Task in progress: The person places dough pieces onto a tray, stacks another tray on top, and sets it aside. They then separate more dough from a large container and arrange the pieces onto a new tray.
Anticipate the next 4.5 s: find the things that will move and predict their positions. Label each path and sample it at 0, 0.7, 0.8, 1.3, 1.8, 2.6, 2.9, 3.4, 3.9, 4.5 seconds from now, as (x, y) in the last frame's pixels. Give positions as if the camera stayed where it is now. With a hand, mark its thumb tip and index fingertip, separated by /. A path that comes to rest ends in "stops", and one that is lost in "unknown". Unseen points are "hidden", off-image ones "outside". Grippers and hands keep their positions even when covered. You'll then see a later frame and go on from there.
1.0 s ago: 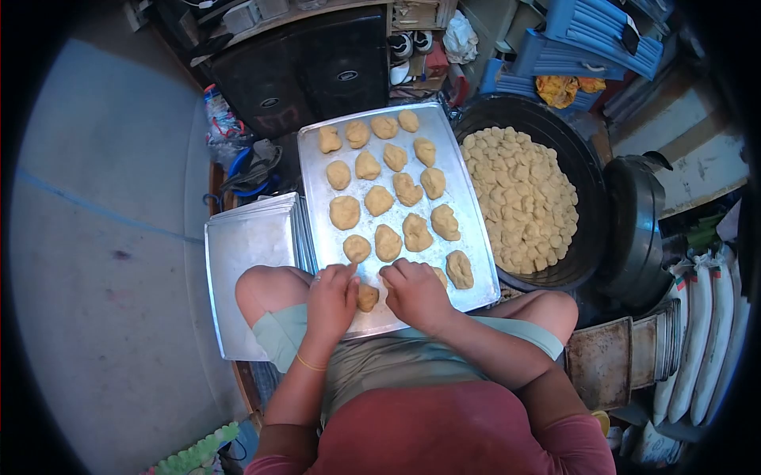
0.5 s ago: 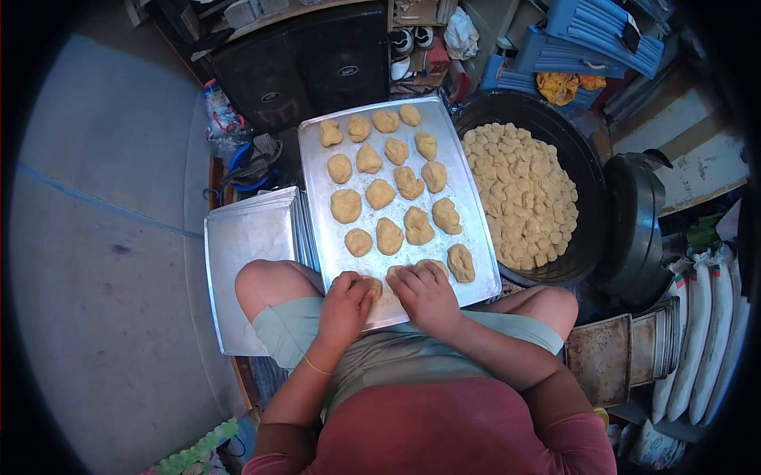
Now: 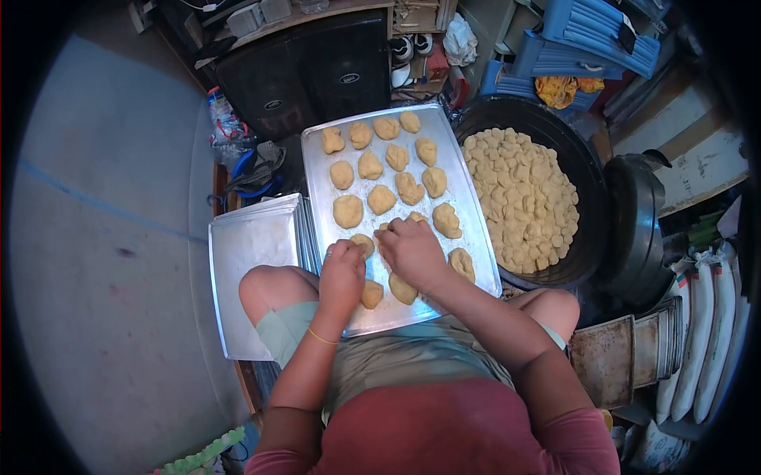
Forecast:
left hand: (362, 258)/(362, 250) (361, 255)/(358, 245) (354, 237)/(350, 228) (355, 212)/(351, 198) (343, 176)/(343, 170) (399, 162)/(399, 157) (400, 161)/(402, 152) (414, 195)/(415, 189) (191, 262)/(214, 228) (268, 349)/(271, 352)
right hand: (385, 248)/(382, 237) (391, 228)/(386, 217) (395, 217)/(391, 204) (378, 219)/(366, 200) (369, 172)/(362, 163) (425, 149)/(424, 140) (425, 154)/(422, 143) (437, 184)/(434, 173) (310, 288)/(282, 249) (327, 360)/(302, 342)

